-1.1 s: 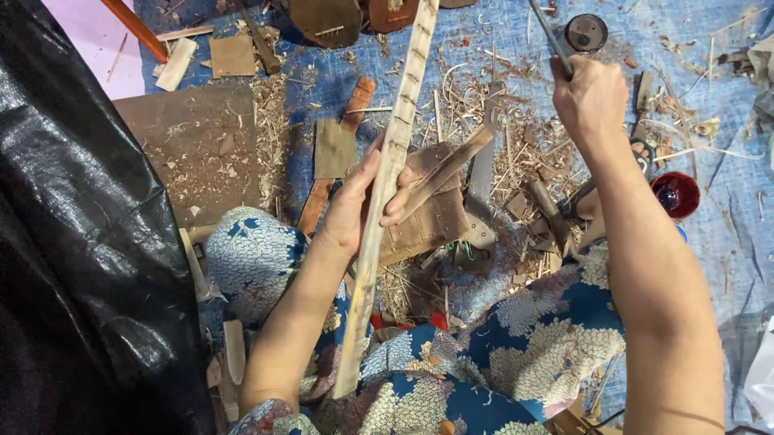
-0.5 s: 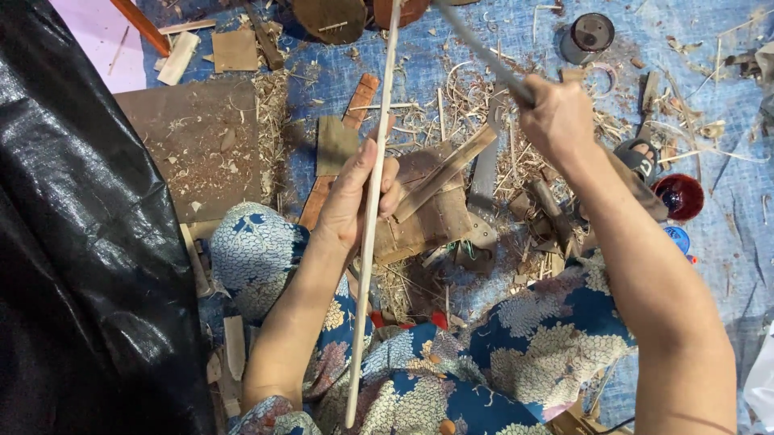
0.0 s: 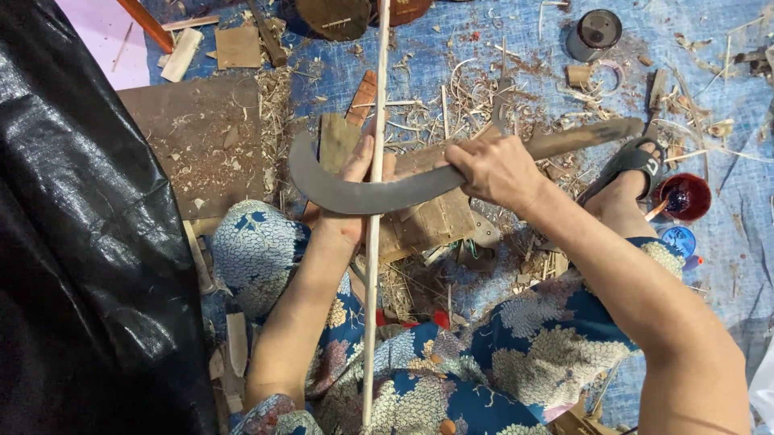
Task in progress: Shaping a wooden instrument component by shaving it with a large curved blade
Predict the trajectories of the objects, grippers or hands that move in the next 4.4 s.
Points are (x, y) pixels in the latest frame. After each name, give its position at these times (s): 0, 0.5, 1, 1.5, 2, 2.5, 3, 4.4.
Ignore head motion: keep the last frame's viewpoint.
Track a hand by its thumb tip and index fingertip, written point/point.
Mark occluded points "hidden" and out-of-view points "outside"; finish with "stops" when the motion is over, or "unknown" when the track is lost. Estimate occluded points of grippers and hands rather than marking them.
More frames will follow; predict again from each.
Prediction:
large curved blade with wooden handle: (447, 178) (465, 125) (446, 155) (464, 129) (474, 119) (488, 100) (518, 87) (440, 171)
left hand: (366, 141)/(383, 125) (369, 149)/(386, 151) (378, 156)/(376, 185) (373, 153)/(392, 136) (382, 158)/(402, 138) (389, 163)/(410, 142) (356, 154)/(368, 152) (356, 144)/(351, 121)
right hand: (465, 160)/(458, 158) (478, 136)/(472, 125) (463, 141)/(459, 139) (482, 132)/(477, 124) (493, 108)/(498, 122) (495, 90)/(510, 104) (519, 75)/(529, 97) (453, 166)/(449, 163)

